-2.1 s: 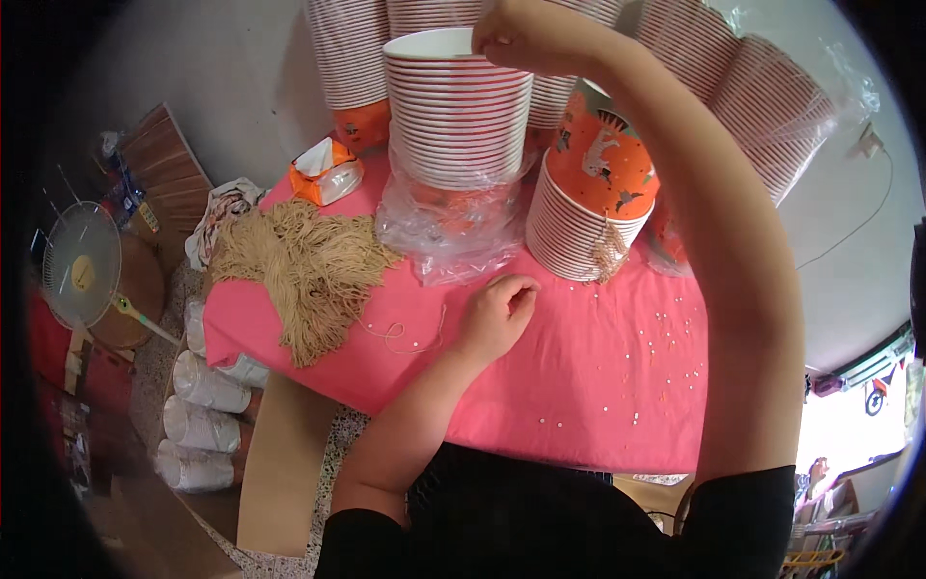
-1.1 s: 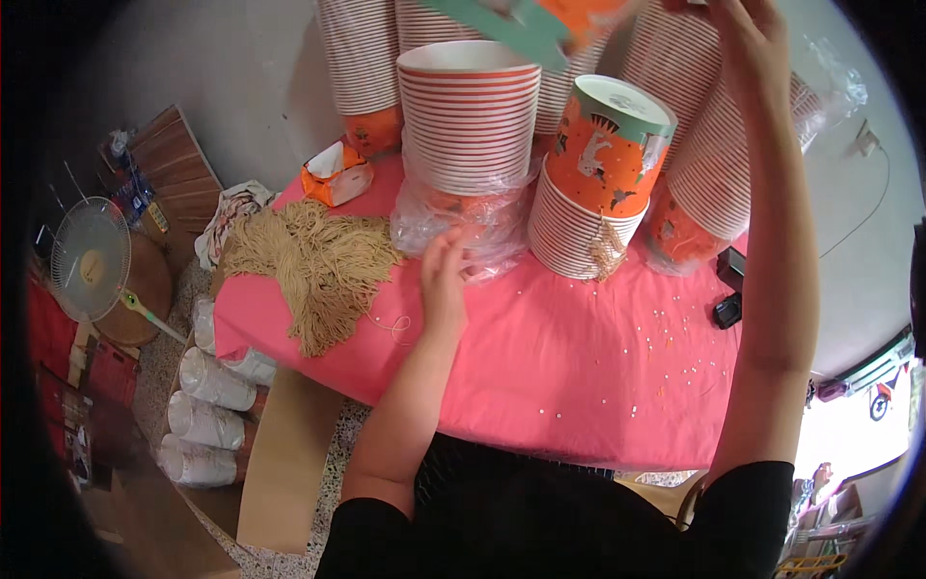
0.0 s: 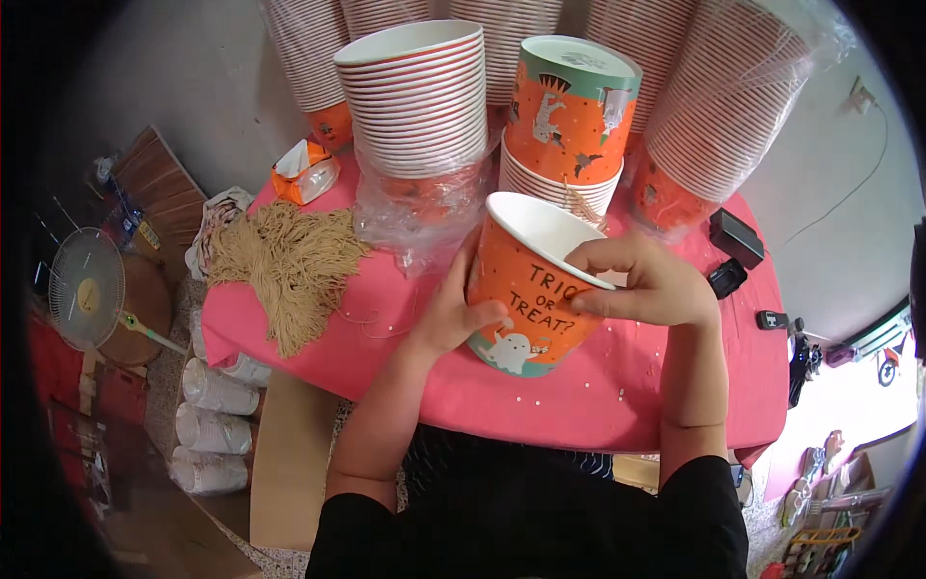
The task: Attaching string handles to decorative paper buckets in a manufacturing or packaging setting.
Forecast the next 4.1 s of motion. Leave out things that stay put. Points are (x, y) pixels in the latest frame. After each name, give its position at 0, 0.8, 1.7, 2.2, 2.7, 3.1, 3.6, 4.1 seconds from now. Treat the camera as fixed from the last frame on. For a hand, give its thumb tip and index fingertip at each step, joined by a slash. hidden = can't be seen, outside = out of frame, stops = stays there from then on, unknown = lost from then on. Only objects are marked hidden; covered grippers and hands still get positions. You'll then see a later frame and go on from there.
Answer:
orange Halloween paper bucket: (538, 287) (536, 305) (560, 312) (572, 354) (561, 290) (505, 281) (507, 279) (515, 275)
left hand: (504, 308)/(487, 225) (482, 305)/(483, 227) (497, 393)/(483, 233) (500, 385)/(534, 274) (533, 372)/(513, 250) (513, 361)/(457, 283) (516, 350)/(466, 286) (534, 354)/(467, 285)
right hand: (580, 309)/(563, 288) (623, 328)/(605, 303) (591, 250)/(591, 240) (575, 285)/(559, 247) (602, 258)/(601, 287) (565, 273)/(548, 275) (555, 277)/(548, 283) (554, 320)/(542, 303)

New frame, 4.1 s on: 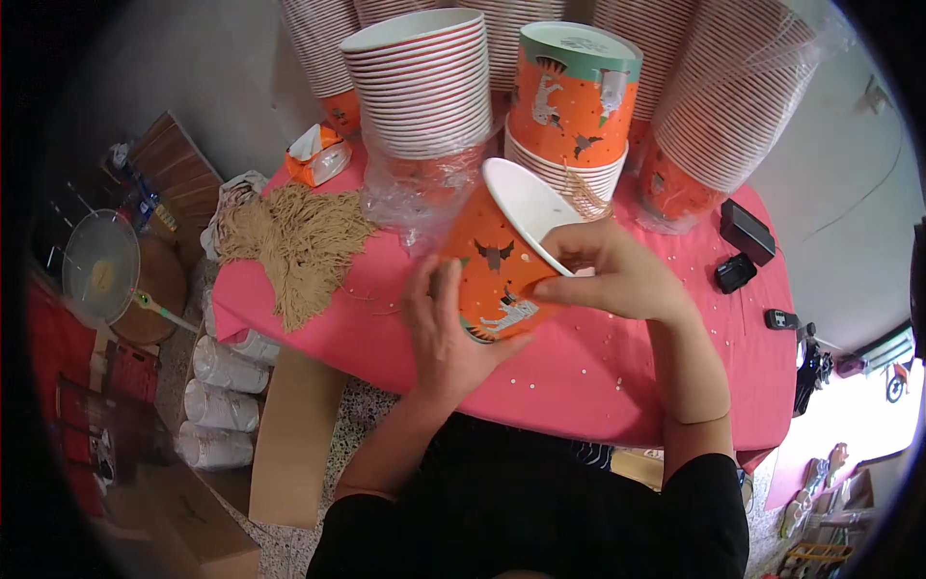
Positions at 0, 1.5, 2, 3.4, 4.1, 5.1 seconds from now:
orange Halloween paper bucket: (506, 253) (580, 281) stops
piece of tan twine: (373, 304) (409, 318) (406, 314) (544, 288) (572, 308) (559, 278)
left hand: (530, 336)/(460, 262) (525, 315)/(520, 310) (523, 310)/(517, 309) (443, 342)/(468, 344) (481, 297)/(477, 290) (528, 298)/(536, 298)
right hand: (543, 298)/(533, 281) (562, 305)/(553, 294) (555, 306)/(549, 294) (760, 172)/(760, 173) (594, 322)/(573, 295) (581, 275)/(572, 263)

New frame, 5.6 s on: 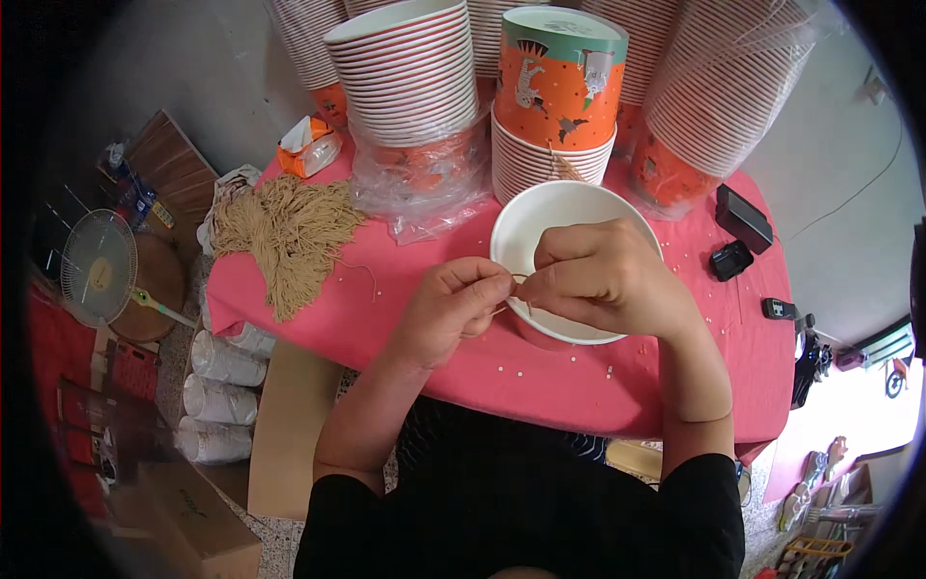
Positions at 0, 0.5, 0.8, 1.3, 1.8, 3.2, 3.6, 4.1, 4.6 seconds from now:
piece of tan twine: (521, 281) (528, 285) (522, 302) (512, 298) (517, 304) (514, 291) (503, 282) (511, 288) (519, 282)
left hand: (499, 278)/(512, 283) (499, 295)/(503, 289) (502, 299)/(510, 296) (516, 312)/(522, 298) (512, 309)/(511, 302) (493, 292)/(499, 290) (490, 285)/(495, 283) (495, 295)/(504, 285) (508, 291)/(505, 280)
right hand: (549, 299)/(535, 294) (557, 280)/(554, 279) (541, 299)/(535, 296) (530, 299)/(522, 291) (536, 301)/(536, 302) (527, 299)/(527, 283) (525, 299)/(521, 283) (534, 292)/(534, 286) (539, 292)/(538, 277)

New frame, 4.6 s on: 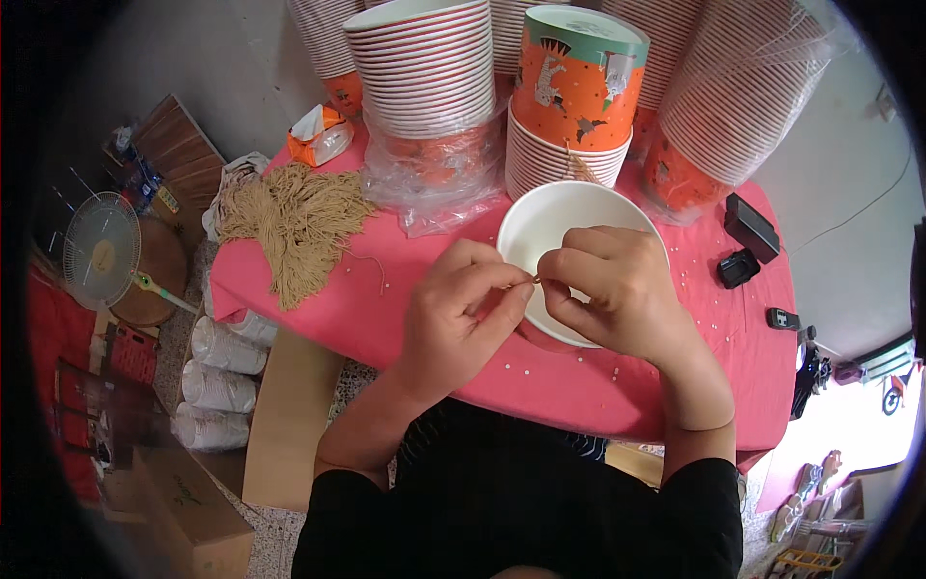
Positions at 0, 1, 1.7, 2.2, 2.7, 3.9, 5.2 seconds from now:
orange Halloween paper bucket: (580, 268) (580, 268) (580, 268) (580, 268) (583, 275) (569, 239) (569, 239)
piece of tan twine: (534, 279) (536, 277) (528, 288) (567, 262) (580, 243) (618, 233) (551, 268)
left hand: (521, 288)/(520, 277) (519, 294)/(515, 283) (521, 300)/(521, 286) (499, 311)/(498, 311) (532, 370)/(535, 339) (545, 316)/(568, 323) (531, 288)/(547, 294)
right hand: (553, 291)/(554, 275) (559, 287)/(565, 269) (558, 302)/(551, 281) (634, 242)/(634, 208) (648, 199)/(651, 180) (693, 158)/(675, 126) (596, 276)/(601, 267)

